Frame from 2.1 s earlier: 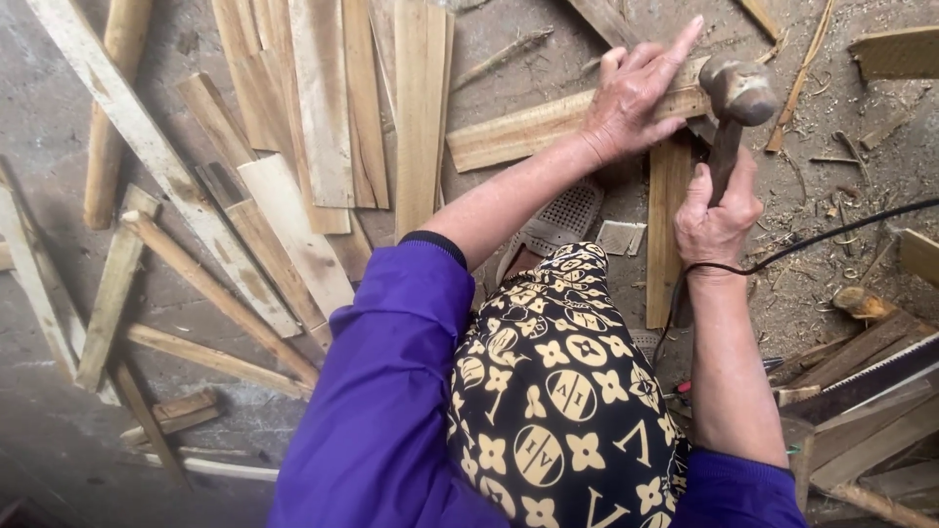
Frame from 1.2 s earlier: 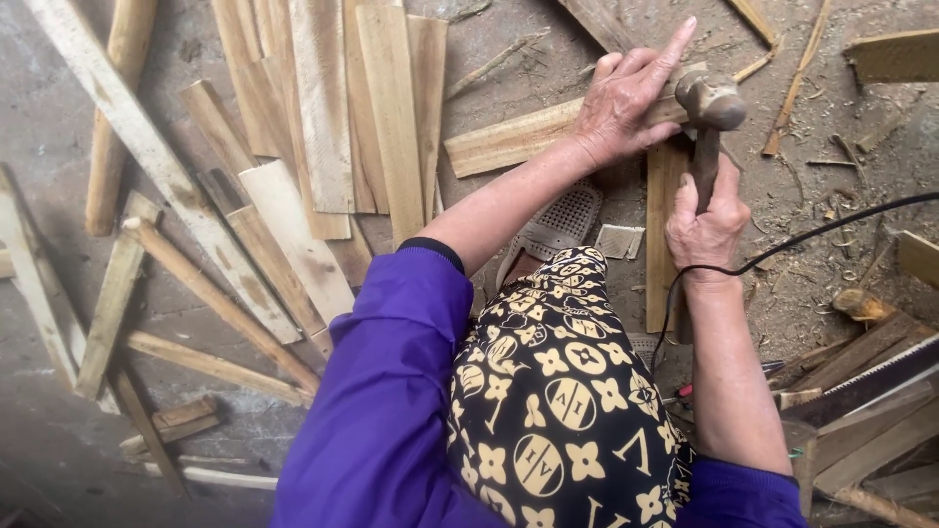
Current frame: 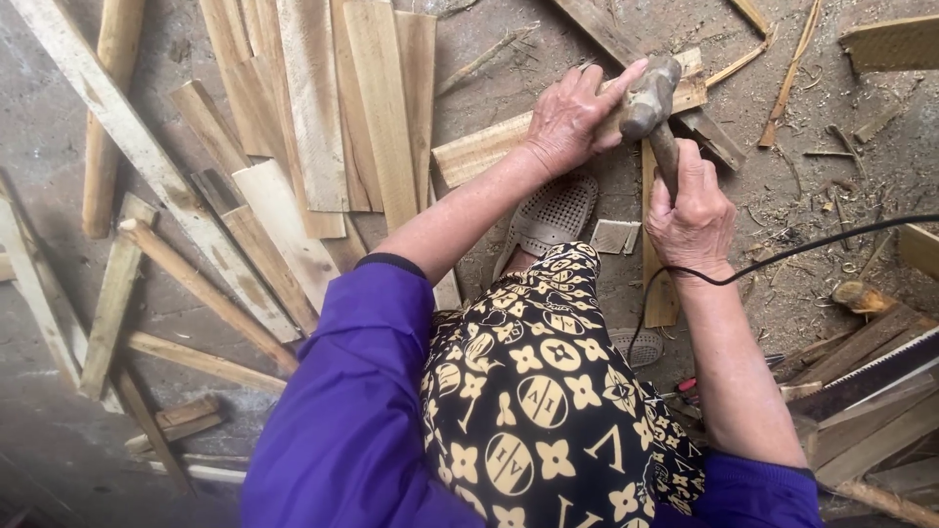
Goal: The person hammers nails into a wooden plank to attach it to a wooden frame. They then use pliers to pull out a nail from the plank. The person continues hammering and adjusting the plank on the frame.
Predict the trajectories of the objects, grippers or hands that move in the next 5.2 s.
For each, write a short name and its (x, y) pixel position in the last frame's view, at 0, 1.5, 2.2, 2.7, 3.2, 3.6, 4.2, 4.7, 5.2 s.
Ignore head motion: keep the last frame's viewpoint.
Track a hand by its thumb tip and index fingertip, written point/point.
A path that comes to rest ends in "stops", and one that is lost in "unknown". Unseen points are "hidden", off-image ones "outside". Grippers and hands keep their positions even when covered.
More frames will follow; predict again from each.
hammer with wooden handle: (663, 147) (746, 117) (724, 119) (750, 132) (731, 201) (739, 214) (696, 260) stops
short wooden plank with nails: (566, 120) (570, 122) (567, 124) (569, 121) (557, 136) (554, 125) (608, 178) (618, 207) (646, 193)
long dark wooden batten: (609, 32) (609, 32) (609, 32) (609, 32) (609, 32) (637, 61) (602, 132) stops
left hand: (618, 117)/(639, 61) (627, 137)/(647, 56) (620, 128)/(645, 57) (622, 126)/(646, 58) (605, 145)/(621, 77) (602, 136)/(620, 66) (643, 164)/(662, 166) (653, 178)/(643, 250) (699, 241)/(748, 185)
right hand: (665, 180)/(683, 137) (731, 131)/(749, 107) (717, 142)/(735, 118) (731, 155)/(727, 150) (710, 218)/(736, 205) (719, 222)/(746, 209) (743, 197)/(756, 149) (763, 171)/(768, 144) (866, 305)/(801, 223)

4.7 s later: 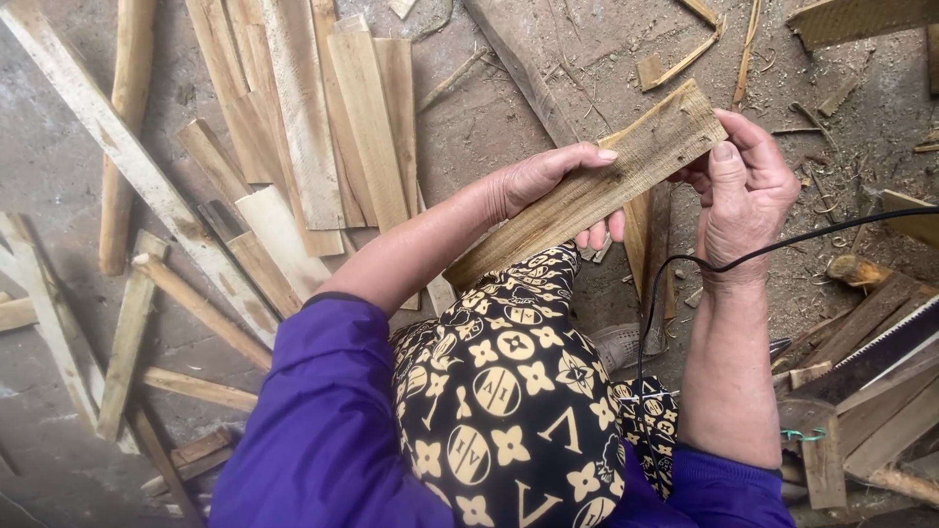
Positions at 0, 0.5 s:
short wooden plank with nails: (587, 191) (601, 166)
left hand: (612, 157)/(614, 228) (656, 205)/(699, 151)
right hand: (717, 142)/(719, 117) (801, 235)/(745, 176)

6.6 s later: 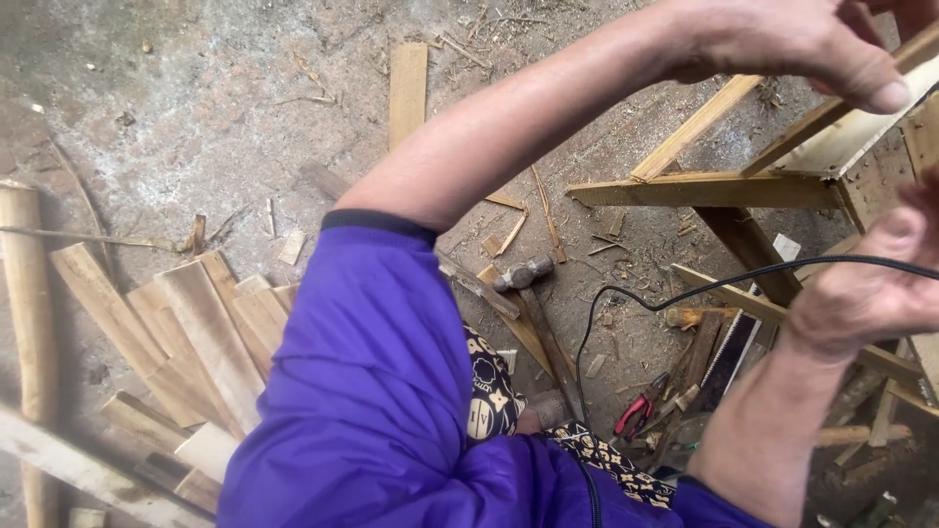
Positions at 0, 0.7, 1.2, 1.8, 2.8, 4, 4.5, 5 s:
hammer with wooden handle: (540, 323) (540, 323) (540, 323) (540, 323) (540, 323) (540, 323) (540, 323) (570, 320)
short wooden plank with nails: (858, 95) (610, 122) (592, 137) (594, 139) (560, 139) (554, 177) (462, 196) (385, 206)
left hand: (895, 104)/(900, 79) (622, 192)/(669, 93) (598, 162)/(631, 79) (608, 163)/(641, 127) (590, 123)/(583, 129) (542, 157)/(538, 142) (481, 212)/(474, 207) (418, 221)/(412, 221)

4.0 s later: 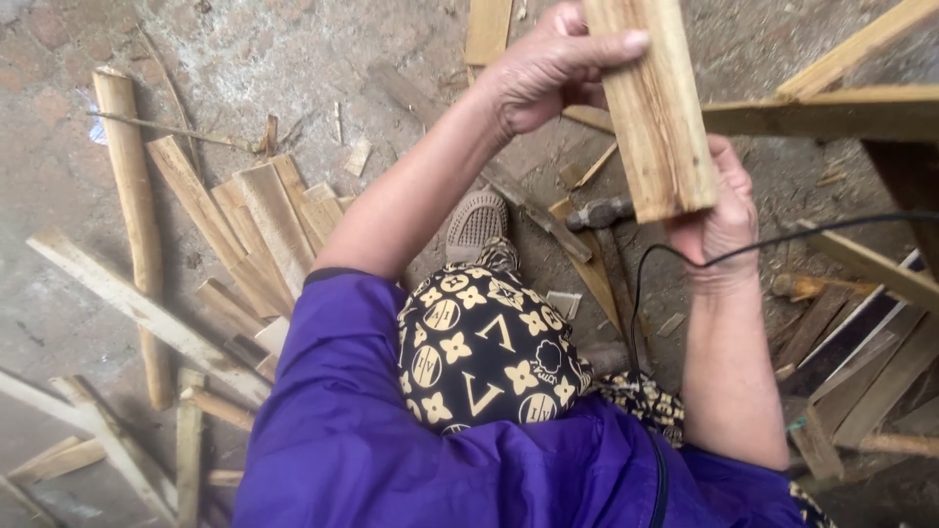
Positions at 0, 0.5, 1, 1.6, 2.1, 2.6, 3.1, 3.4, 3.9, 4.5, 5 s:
hammer with wooden handle: (612, 264) (612, 264) (640, 266) (579, 258) (559, 240) (545, 235) (542, 237) (567, 249) (548, 262) (581, 263) (592, 254)
short wooden plank with nails: (651, 81) (535, 108) (447, 115) (428, 181) (435, 169) (438, 173) (434, 168) (441, 172) (438, 166) (430, 167) (464, 163)
left hand: (639, 48)/(638, 31) (555, 129)/(548, 123) (481, 136)/(475, 136) (446, 192)/(441, 187) (456, 181)/(448, 176) (462, 181)/(455, 179) (464, 177)/(457, 172) (461, 181)/(457, 183) (460, 179)/(456, 180) (455, 186)/(452, 171) (432, 125)/(476, 117)
right hand: (691, 165)/(695, 152) (594, 282)/(618, 265) (607, 276)/(621, 279) (570, 267)/(578, 271) (561, 245)/(568, 248) (555, 248)/(561, 245) (555, 250)/(564, 252) (571, 249)/(580, 262) (557, 269)/(565, 273) (581, 265)/(594, 283) (589, 249)/(598, 261)

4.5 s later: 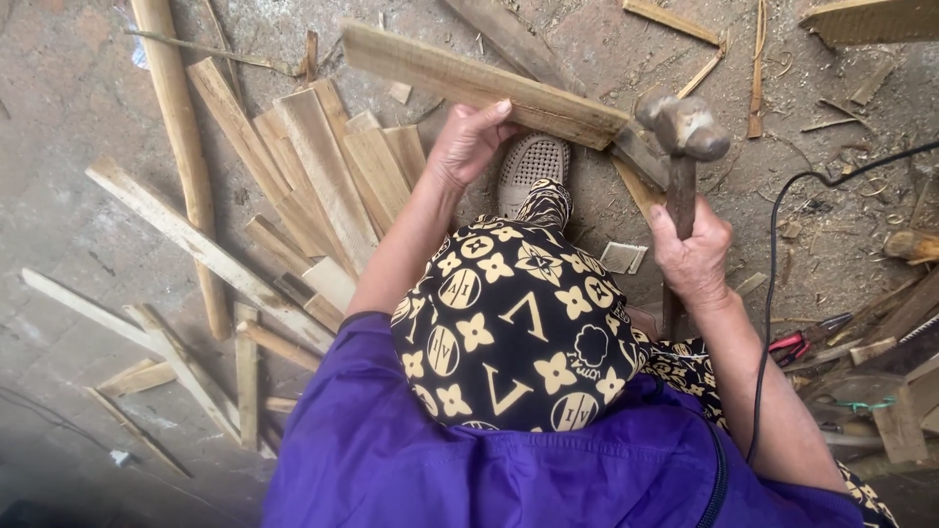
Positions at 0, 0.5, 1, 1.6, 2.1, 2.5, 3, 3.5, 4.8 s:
hammer with wooden handle: (681, 191) (701, 174) (705, 135) (739, 116) (783, 103) (827, 162) outside outside outside
short wooden plank with nails: (484, 87) (528, 72) (626, 47) (680, 40) (722, 11) outside hidden outside outside
left hand: (512, 109)/(509, 92) (493, 21)/(547, 11) outside outside (705, 70)/outside outside unknown
right hand: (654, 208)/(668, 229) (668, 187)/(677, 202) (669, 160)/(670, 172) (692, 152)/(702, 132) (719, 150)/(729, 129) (757, 191)/(756, 183) (898, 284)/(912, 280) (877, 290)/(887, 286) (874, 293)/(879, 289)

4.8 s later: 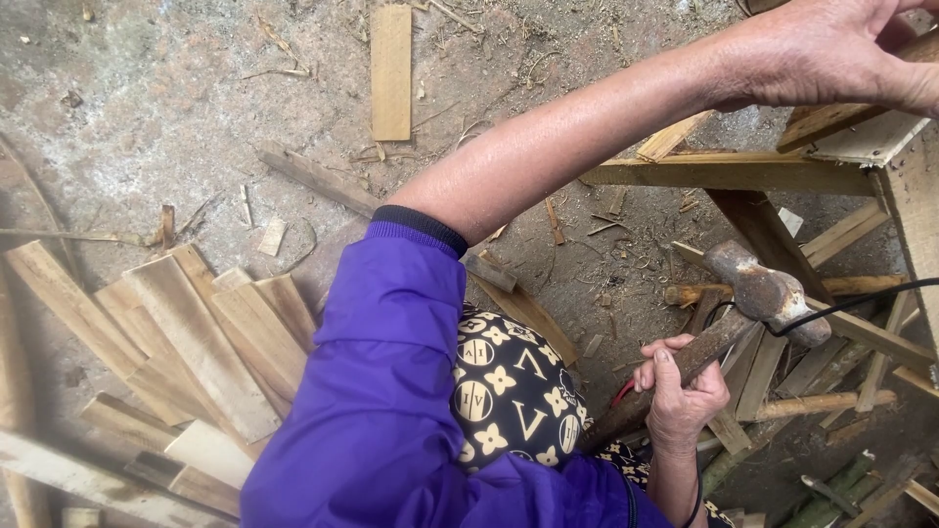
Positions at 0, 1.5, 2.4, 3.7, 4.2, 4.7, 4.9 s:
hammer with wooden handle: (714, 340) (841, 379) outside outside hidden hidden hidden
short wooden plank with nails: (873, 95) outside (876, 55) (894, 16) outside outside outside
left hand: outside (898, 73)/outside (881, 75)/(898, 22) (859, 68)/(877, 27) (868, 126)/(899, 86) (910, 127)/outside (918, 162)/outside
right hand: (663, 350)/(664, 348) (778, 364)/(771, 370) (926, 336)/(933, 337) outside unknown

